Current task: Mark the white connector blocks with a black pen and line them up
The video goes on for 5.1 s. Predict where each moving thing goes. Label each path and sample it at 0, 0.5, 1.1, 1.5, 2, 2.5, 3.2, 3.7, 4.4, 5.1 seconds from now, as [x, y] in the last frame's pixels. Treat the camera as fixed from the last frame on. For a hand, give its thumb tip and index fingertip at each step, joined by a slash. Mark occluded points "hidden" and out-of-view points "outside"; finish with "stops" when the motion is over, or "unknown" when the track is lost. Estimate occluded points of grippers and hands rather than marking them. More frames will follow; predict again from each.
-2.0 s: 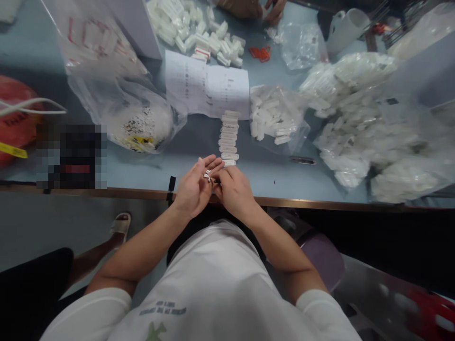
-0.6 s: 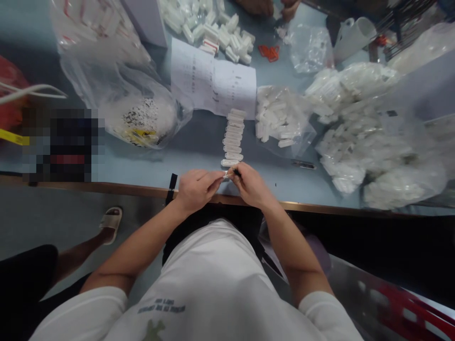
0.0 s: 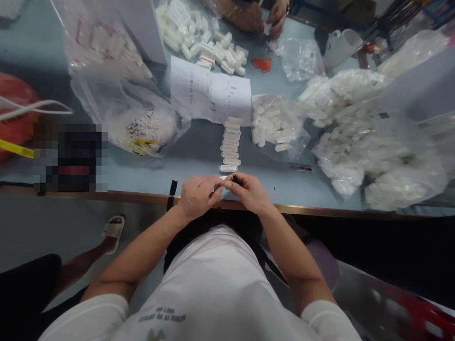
black pen: [237, 179] [239, 179] hidden hidden hidden hidden hidden hidden [247, 177] hidden
bunch of small white and black pieces: hidden hidden hidden hidden hidden hidden [197, 174] [207, 176] hidden hidden
left hand: [222, 185]/[222, 184] [223, 187]/[223, 186] [219, 184]/[213, 176] [219, 185]/[215, 179] [219, 185]/[216, 179] [219, 185]/[215, 180] [191, 152]/[207, 160] [196, 156]/[215, 162] [203, 168]/[205, 172] [218, 186]/[215, 179]
right hand: [225, 182]/[226, 187] [226, 183]/[228, 187] [237, 180]/[229, 180] [233, 179]/[228, 182] [232, 181]/[229, 184] [232, 188]/[224, 180] [228, 184]/[217, 178] [213, 186]/[209, 185] [240, 177]/[238, 176] [234, 179]/[231, 179]

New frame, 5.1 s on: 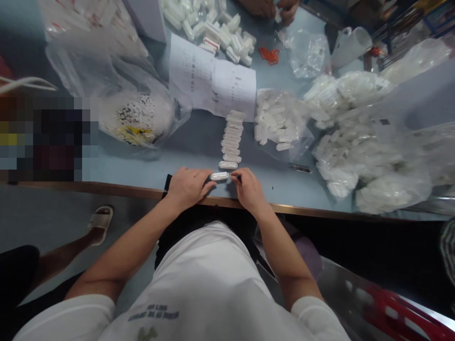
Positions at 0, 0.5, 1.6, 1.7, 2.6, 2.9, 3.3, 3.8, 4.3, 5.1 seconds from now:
left hand: [216, 183]/[212, 175] [215, 183]/[212, 176] [196, 156]/[202, 160] [193, 154]/[198, 159] [204, 171]/[201, 168] [216, 181]/[212, 172] stops
right hand: [233, 177]/[229, 176] [230, 179]/[224, 179] [235, 183]/[225, 176] [222, 189]/[215, 186] [226, 183]/[220, 181] [231, 178]/[224, 178] [230, 179]/[223, 178] [228, 182]/[223, 180] [228, 188]/[221, 176] [227, 175]/[228, 175]

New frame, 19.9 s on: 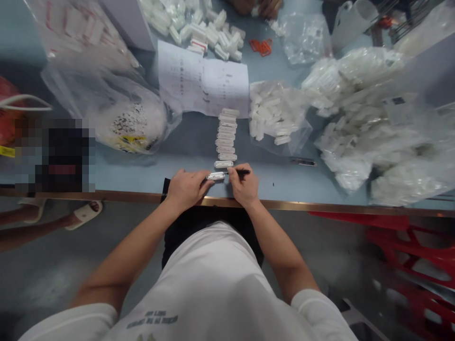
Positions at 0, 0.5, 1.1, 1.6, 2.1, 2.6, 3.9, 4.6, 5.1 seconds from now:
black pen: [240, 171] [238, 176] [247, 170] [247, 170] [250, 167] [249, 168] [272, 158] [241, 171] [235, 181]
white connector block: [216, 176] [216, 176] [216, 176] [215, 177] [196, 163] [199, 118] stops
white connector block: hidden hidden hidden hidden hidden hidden [255, 147] [220, 167] [217, 175]
left hand: [213, 182]/[208, 176] [213, 182]/[208, 176] [213, 182]/[209, 176] [211, 182]/[206, 177] [192, 168]/[185, 162] [196, 161]/[191, 160] [195, 160]/[191, 159] [214, 176]/[208, 166] [211, 181]/[211, 172]
right hand: [230, 169]/[231, 173] [227, 171]/[227, 175] [238, 165]/[239, 170] [238, 165]/[239, 171] [243, 162]/[242, 168] [242, 162]/[241, 169] [259, 155]/[264, 149] [228, 172]/[230, 173] [221, 178]/[223, 187]

